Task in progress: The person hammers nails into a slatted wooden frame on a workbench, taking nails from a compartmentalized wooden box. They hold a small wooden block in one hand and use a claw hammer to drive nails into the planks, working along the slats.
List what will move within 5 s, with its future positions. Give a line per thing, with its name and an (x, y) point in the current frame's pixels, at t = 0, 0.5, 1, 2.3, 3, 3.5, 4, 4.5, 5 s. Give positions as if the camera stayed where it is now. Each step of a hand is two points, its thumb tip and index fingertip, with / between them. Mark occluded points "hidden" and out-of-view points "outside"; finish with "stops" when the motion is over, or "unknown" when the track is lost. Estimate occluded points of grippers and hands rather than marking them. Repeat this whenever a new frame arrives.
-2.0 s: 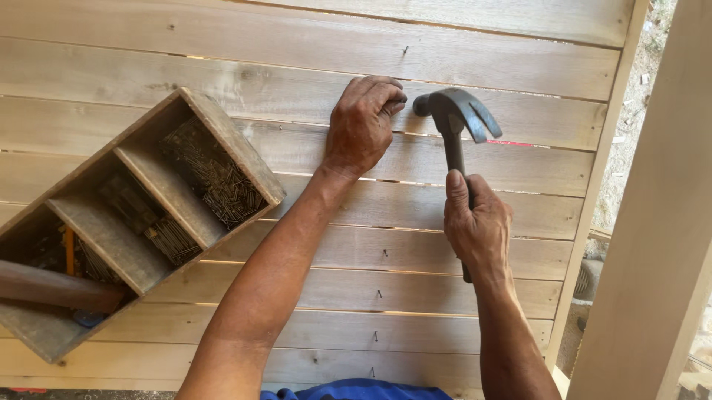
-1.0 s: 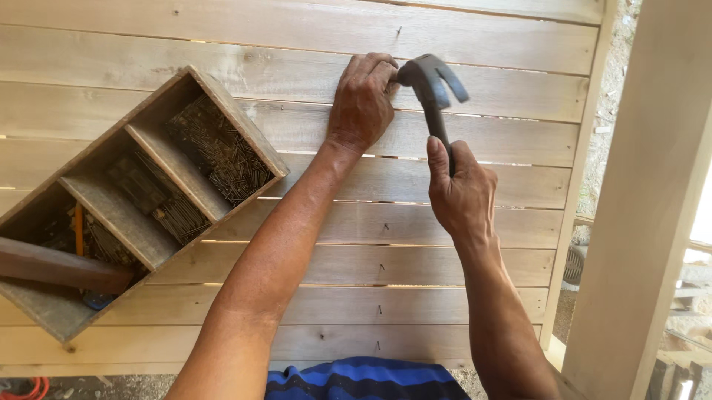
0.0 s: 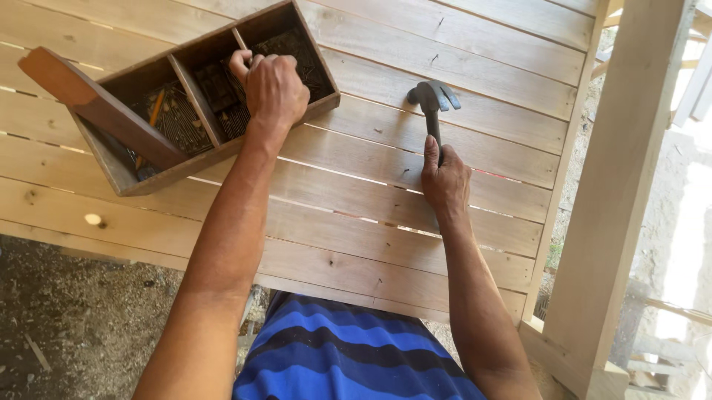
claw hammer: (432, 118) (433, 117) (436, 116) (471, 135) (465, 121) (449, 121) (451, 120) (429, 143) (420, 132)
left hand: (290, 72)/(293, 81) (299, 50)/(291, 54) (288, 38)/(287, 43) (414, 89)/(415, 86) (423, 101)/(421, 100) (424, 103)/(422, 99) (421, 102)/(420, 99) (319, 53)/(328, 51) (300, 55)/(306, 59)
right hand: (430, 138)/(434, 163) (432, 134)/(434, 163) (433, 133)/(433, 163) (467, 157)/(458, 185) (471, 144)/(458, 177) (454, 141)/(453, 175) (457, 140)/(453, 170) (434, 165)/(437, 194) (424, 152)/(430, 176)

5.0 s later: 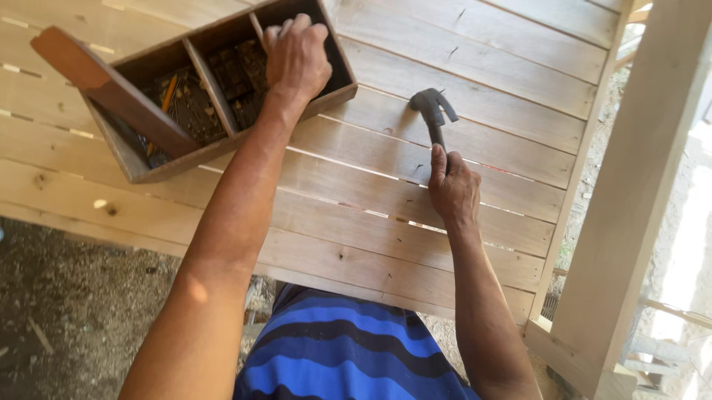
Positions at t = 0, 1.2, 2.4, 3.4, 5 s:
claw hammer: (434, 127) (474, 152) (476, 159) (453, 155) (412, 197)
left hand: (314, 43)/(320, 48) (375, 53)/(373, 61) (424, 126)/(429, 127) (421, 127)/(425, 126) (290, 161)/(282, 151)
right hand: (438, 147)/(442, 171) (472, 171)/(464, 200) (479, 182)/(469, 209) (452, 181)/(445, 207) (412, 223)/(422, 248)

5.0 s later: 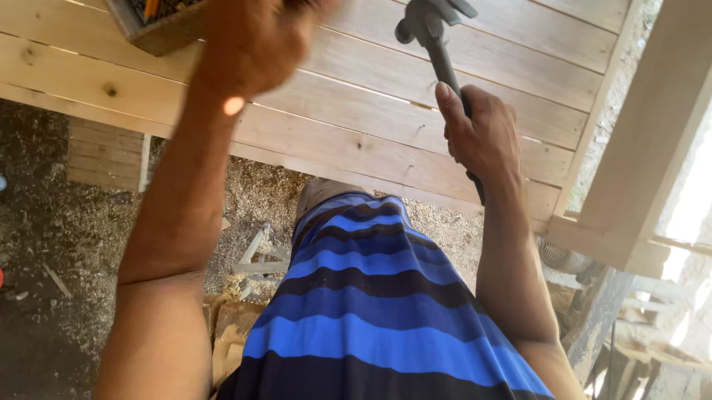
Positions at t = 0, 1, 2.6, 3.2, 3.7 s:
claw hammer: (441, 61) (547, 180) (506, 162) (452, 146) (451, 151)
long reddish-brown wooden block: hidden (423, 134) (410, 132) stops
left hand: (306, 14)/outside (433, 136)/(433, 134) (416, 140)/(424, 131) stops
right hand: (440, 89)/(448, 126) (547, 234)/(515, 252) (481, 181)/(478, 196) (453, 168)/(458, 194) (447, 170)/(449, 192)

